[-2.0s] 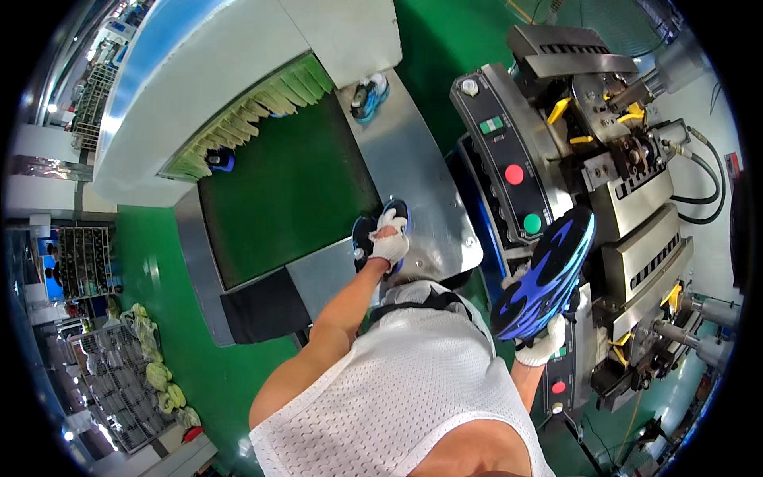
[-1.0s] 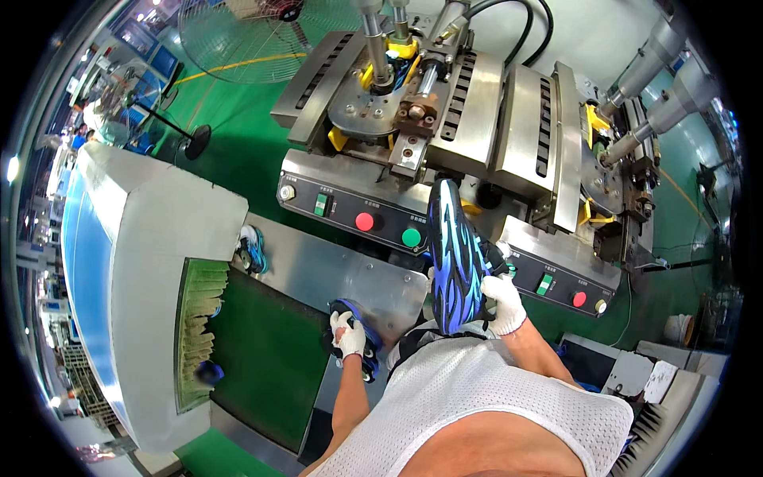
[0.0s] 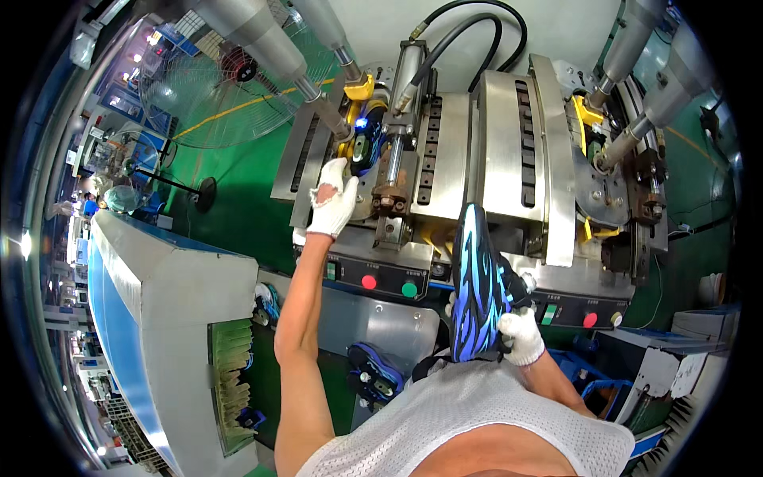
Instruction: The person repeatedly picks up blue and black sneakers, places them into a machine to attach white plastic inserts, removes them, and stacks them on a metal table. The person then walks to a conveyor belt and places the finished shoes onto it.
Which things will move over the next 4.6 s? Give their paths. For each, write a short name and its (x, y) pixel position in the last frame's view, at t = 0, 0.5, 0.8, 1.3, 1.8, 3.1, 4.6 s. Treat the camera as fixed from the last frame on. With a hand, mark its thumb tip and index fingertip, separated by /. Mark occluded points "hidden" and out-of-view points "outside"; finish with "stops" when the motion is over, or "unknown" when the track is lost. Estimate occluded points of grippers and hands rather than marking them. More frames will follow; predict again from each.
blue and black sneaker: (480, 284) (494, 280) (455, 246) (392, 140) (400, 107) hidden hidden
blue and black sneaker: (368, 137) (372, 137) (323, 160) (308, 371) (350, 422) (365, 410) (365, 410)
blue and black sneaker: (249, 419) (249, 419) (249, 419) (249, 419) (249, 419) (259, 422) (595, 332)
left hand: (353, 181)/(341, 162) (372, 128)/(352, 118) (322, 169)/(294, 156) (316, 381)/(298, 379) (356, 421)/(348, 427) (256, 422)/(249, 423) (582, 223)/(568, 189)
right hand: (494, 322)/(484, 290) (506, 315)/(499, 282) (466, 272)/(462, 256) (382, 122)/(387, 117) (386, 112)/(388, 106) (395, 363)/(399, 337) (585, 353)/(585, 345)

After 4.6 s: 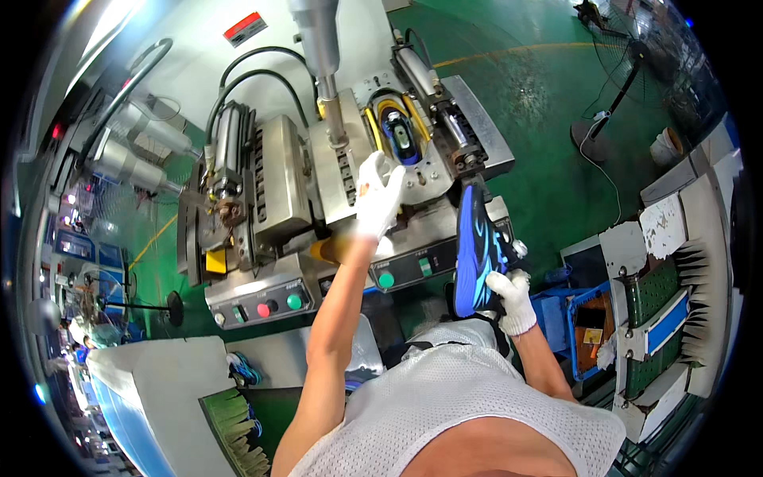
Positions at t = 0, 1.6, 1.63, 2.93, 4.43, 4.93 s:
blue and black sneaker: hidden (335, 394) (335, 394) (389, 342) hidden hidden
blue and black sneaker: (480, 253) (380, 132) (373, 144) hidden hidden hidden
blue and black sneaker: (399, 132) (339, 373) (339, 373) (404, 339) (573, 432) hidden
left hand: (401, 171)/(378, 153) (355, 368)/(342, 378) (355, 368)/(343, 378) (402, 363)/(382, 349) (353, 383)/(340, 379) (296, 430)/(287, 429)
right hand: (488, 278)/(486, 271) (376, 153)/(385, 129) (366, 167)/(374, 131) (414, 351)/(436, 344) (473, 469)/(439, 454) outside

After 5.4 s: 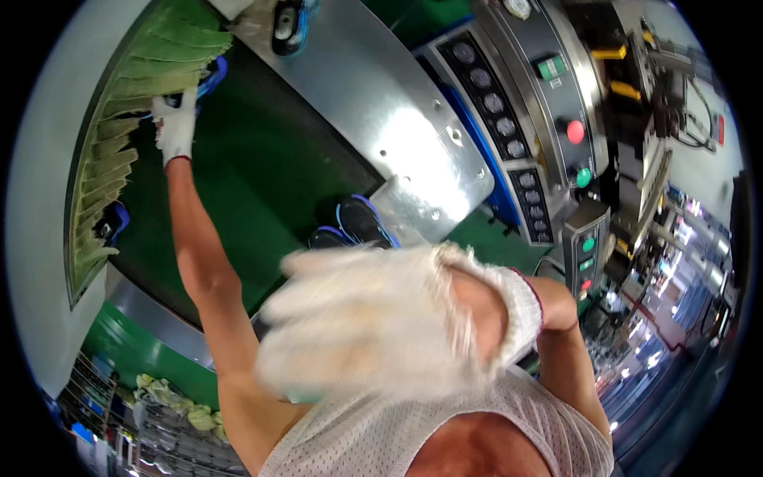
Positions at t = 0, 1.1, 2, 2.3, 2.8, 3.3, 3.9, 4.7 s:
blue and black sneaker: hidden (705, 174) (611, 56) (664, 81) (537, 178) (398, 295) (320, 271) (328, 278)
blue and black sneaker: (197, 83) (599, 249) (614, 239) (633, 215) (594, 56) (602, 47) (626, 65) hidden
blue and black sneaker: (111, 222) (111, 222) (111, 222) (111, 222) (111, 222) (111, 222) (111, 222) (128, 221)
left hand: (189, 88)/(164, 88) (649, 211)/(674, 201) (598, 49)/(601, 30) (651, 65)/(649, 35) (494, 187)/(482, 158) (387, 303)/(353, 311) (339, 273)/(314, 272) (120, 227)/(116, 229)
right hand: (365, 361)/(314, 339) (590, 265)/(575, 255) (606, 268)/(595, 245) (626, 238)/(620, 222) (594, 44)/(597, 43) (605, 32)/(598, 30) (509, 163)/(532, 128) (505, 236)/(519, 213)

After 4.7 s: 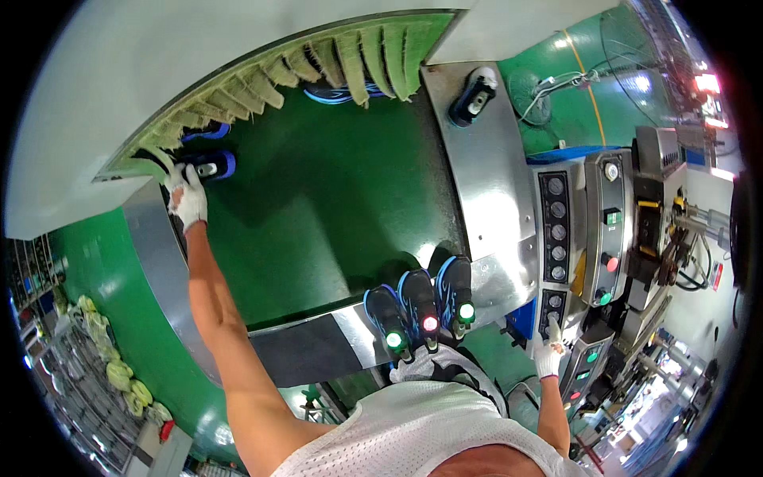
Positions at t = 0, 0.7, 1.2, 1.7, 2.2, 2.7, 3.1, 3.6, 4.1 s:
blue and black sneaker: (455, 296) (455, 296) (455, 296) (455, 296) (455, 296) (455, 296) (455, 296) (456, 278) (528, 331)
blue and black sneaker: hidden hidden (638, 364) (623, 322) (619, 358) (487, 301) (497, 302) (481, 279) (530, 353)
blue and black sneaker: (205, 167) (589, 326) (585, 411) (576, 416) (629, 349) (621, 323) (635, 347) hidden hidden
left hand: (191, 167)/(182, 165) (570, 359)/(581, 352) (624, 363)/(635, 349) (621, 324)/(626, 308) (608, 357)/(612, 332) (477, 303)/(452, 289) (484, 317)/(468, 298) (458, 304)/(441, 283) (506, 350)/(505, 327)
right hand: (536, 334)/(551, 318) (550, 349)/(572, 332) (574, 418)/(575, 410) (562, 427)/(557, 427) (629, 355)/(624, 352) (624, 314)/(621, 317) (575, 328)/(592, 317) (462, 301)/(485, 284) (524, 364)/(513, 357)

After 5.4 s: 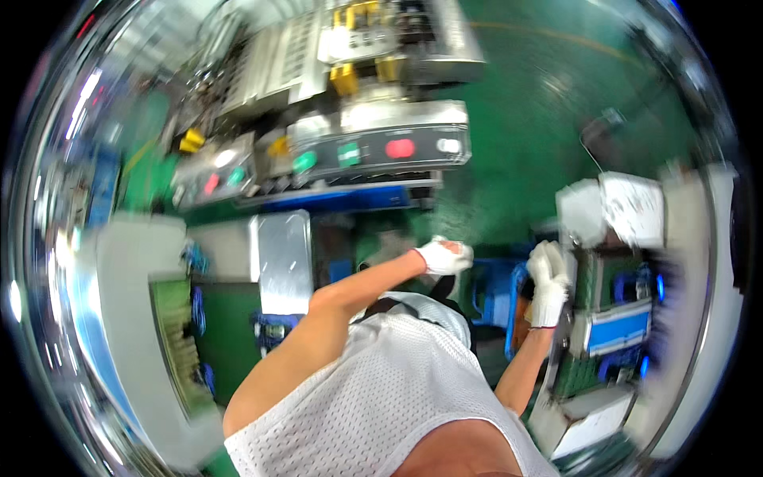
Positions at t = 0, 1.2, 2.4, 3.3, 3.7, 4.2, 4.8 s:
blue and black sneaker: hidden hidden (203, 84) (237, 93) (196, 91) (236, 257) (272, 302)
blue and black sneaker: (198, 310) (212, 303) (254, 150) (291, 140) (251, 122) (263, 81) (236, 83)
left hand: (465, 265)/(461, 262) (222, 306)/(215, 309) (214, 183)/(201, 172) (242, 89)/(229, 84) (191, 96)/(180, 93) (240, 266)/(227, 266) (275, 294)/(267, 301)
right hand: (543, 260)/(554, 249) (353, 247)/(357, 232) (276, 164)/(273, 156) (299, 164)/(315, 148) (261, 133)/(272, 126) (256, 76)/(260, 68) (228, 84)/(234, 77)

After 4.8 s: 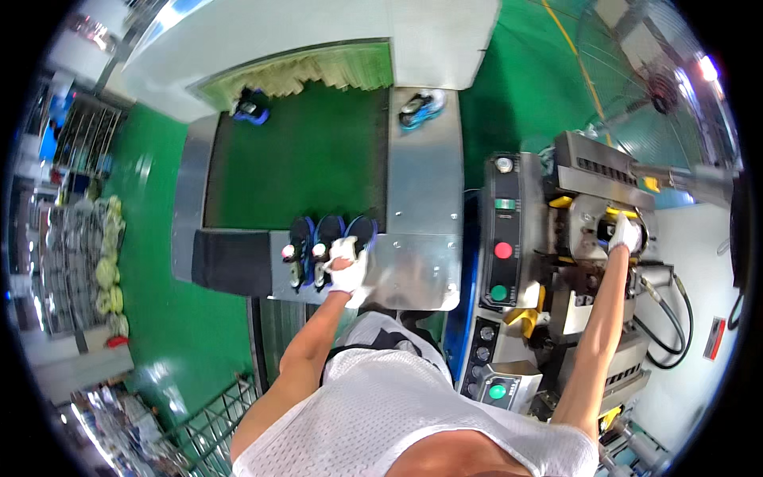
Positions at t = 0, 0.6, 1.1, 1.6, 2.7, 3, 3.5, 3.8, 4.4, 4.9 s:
blue and black sneaker: (356, 243) (360, 261) (360, 261) (360, 261) (360, 261) (360, 261) (360, 261) (360, 261) (360, 261) (370, 238)
blue and black sneaker: hidden hidden hidden hidden (573, 389) (577, 391) (476, 361) (383, 280) (384, 274) (391, 264)
blue and black sneaker: (250, 111) (250, 111) (255, 117) (354, 198) (460, 473) (477, 471) (574, 397) (573, 388) hidden hidden
left hand: (366, 252)/(357, 237) (288, 162)/(275, 151) (248, 110)/(244, 105) (356, 214)/(361, 205) (570, 402)/(583, 383) (582, 401)/(584, 386) (466, 361)/(486, 339) (381, 285)/(377, 256) (353, 281)/(347, 258) (367, 265)/(359, 238)
right hand: (621, 216)/(625, 220) (505, 298)/(539, 281) (444, 353)/(476, 349) (361, 269)/(397, 246) (439, 475)/(430, 470) (458, 476)/(454, 473) (580, 400)/(576, 403) (577, 386)/(574, 395) (472, 356)/(502, 348) (378, 280)/(405, 277)

